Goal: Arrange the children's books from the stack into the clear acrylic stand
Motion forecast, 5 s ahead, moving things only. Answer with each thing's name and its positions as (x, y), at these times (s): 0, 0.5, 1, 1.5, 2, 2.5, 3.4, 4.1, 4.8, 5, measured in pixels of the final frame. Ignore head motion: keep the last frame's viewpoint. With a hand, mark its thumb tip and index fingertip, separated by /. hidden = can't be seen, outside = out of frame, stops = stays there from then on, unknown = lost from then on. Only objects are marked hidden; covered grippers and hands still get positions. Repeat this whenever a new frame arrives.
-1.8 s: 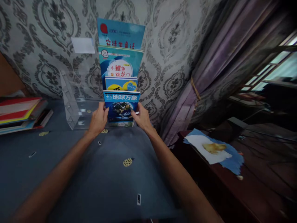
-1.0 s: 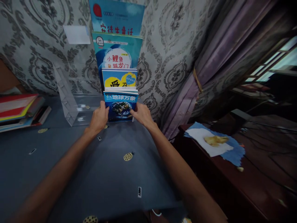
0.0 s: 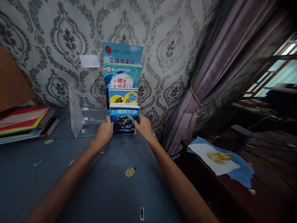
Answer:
left hand: (112, 123)/(110, 120) (112, 123)/(110, 121) (112, 123)/(110, 121) (111, 124)/(111, 122) (109, 117)/(108, 104) (108, 116)/(110, 105) (107, 116)/(109, 105) (114, 120)/(109, 104) (113, 120)/(110, 105) (110, 118)/(110, 105)
right hand: (136, 120)/(135, 120) (135, 120)/(135, 114) (135, 120)/(133, 117) (134, 120)/(133, 119) (132, 117)/(129, 106) (132, 114)/(128, 105) (132, 114)/(128, 104) (131, 115)/(128, 104) (126, 118)/(129, 105) (127, 118)/(129, 105)

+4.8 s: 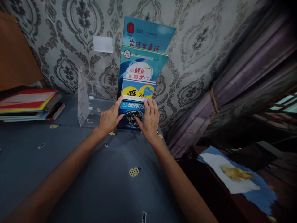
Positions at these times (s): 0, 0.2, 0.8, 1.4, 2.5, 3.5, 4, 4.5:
left hand: (122, 114)/(121, 97) (119, 111)/(121, 97) (110, 106)/(115, 103) (119, 110)/(119, 109) (118, 113)/(120, 112) (119, 112)/(119, 105) (119, 112)/(120, 104) (120, 113)/(118, 103)
right hand: (137, 114)/(143, 100) (138, 114)/(143, 100) (141, 115)/(143, 102) (142, 115)/(144, 102) (142, 114)/(150, 100) (144, 112)/(149, 102) (144, 112)/(146, 103) (146, 111)/(150, 102)

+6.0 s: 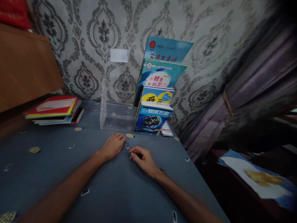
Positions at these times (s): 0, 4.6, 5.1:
red picture puzzle book: (53, 105) (79, 150) (90, 153)
left hand: (122, 142)/(124, 143) (75, 136)/(71, 135) (81, 141)/(76, 139)
right hand: (131, 154)/(128, 154) outside unknown

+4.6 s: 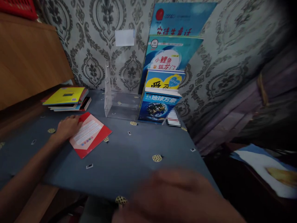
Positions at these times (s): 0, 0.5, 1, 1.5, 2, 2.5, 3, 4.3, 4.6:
red picture puzzle book: (88, 134) (97, 137) (121, 144) (121, 145) (122, 144) (119, 145) (121, 150) (128, 128) (134, 124)
left hand: (83, 121)/(80, 120) (89, 126)/(85, 124) (107, 136)/(105, 136) (113, 134)/(116, 133) (107, 134)/(109, 128) (104, 135)/(106, 129) (123, 171)/(125, 154) (112, 124)/(107, 134) (116, 118)/(111, 129)

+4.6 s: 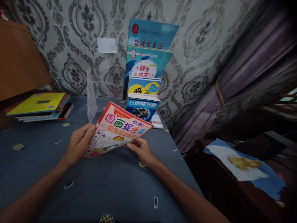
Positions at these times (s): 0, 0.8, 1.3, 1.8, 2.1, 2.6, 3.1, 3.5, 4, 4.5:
red picture puzzle book: (116, 131) (119, 161) stops
left hand: (96, 127)/(91, 138) (103, 145)/(102, 144) (103, 139)/(105, 135) (103, 138)/(104, 134) (104, 139)/(105, 134) (115, 145)/(123, 142) (127, 166)/(141, 164) (120, 149)/(126, 142) (107, 138)/(111, 133) (109, 144)/(111, 143)
right hand: (127, 144)/(124, 140) (127, 149)/(128, 140) (121, 146)/(117, 141) (122, 144)/(119, 135) (132, 139)/(126, 134) (134, 134)/(129, 130) (133, 134)/(128, 131) (133, 136)/(128, 133) (119, 156)/(110, 153) (129, 143)/(123, 141)

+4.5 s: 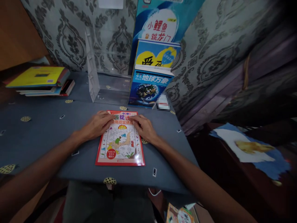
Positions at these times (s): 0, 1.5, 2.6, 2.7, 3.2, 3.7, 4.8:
red picture puzzle book: (121, 138) (121, 138) (121, 138) (121, 138) (121, 138) (122, 136) (118, 115)
left hand: (112, 121)/(115, 121) (126, 161)/(142, 165) (107, 135)/(110, 126) (108, 131)/(110, 122) (108, 111)/(107, 106) (117, 118)/(118, 116) (115, 123)/(116, 114)
right hand: (133, 122)/(127, 119) (134, 121)/(129, 119) (138, 149)/(130, 140) (131, 137)/(125, 128) (131, 118)/(129, 113) (132, 117)/(137, 105) (132, 122)/(128, 122)

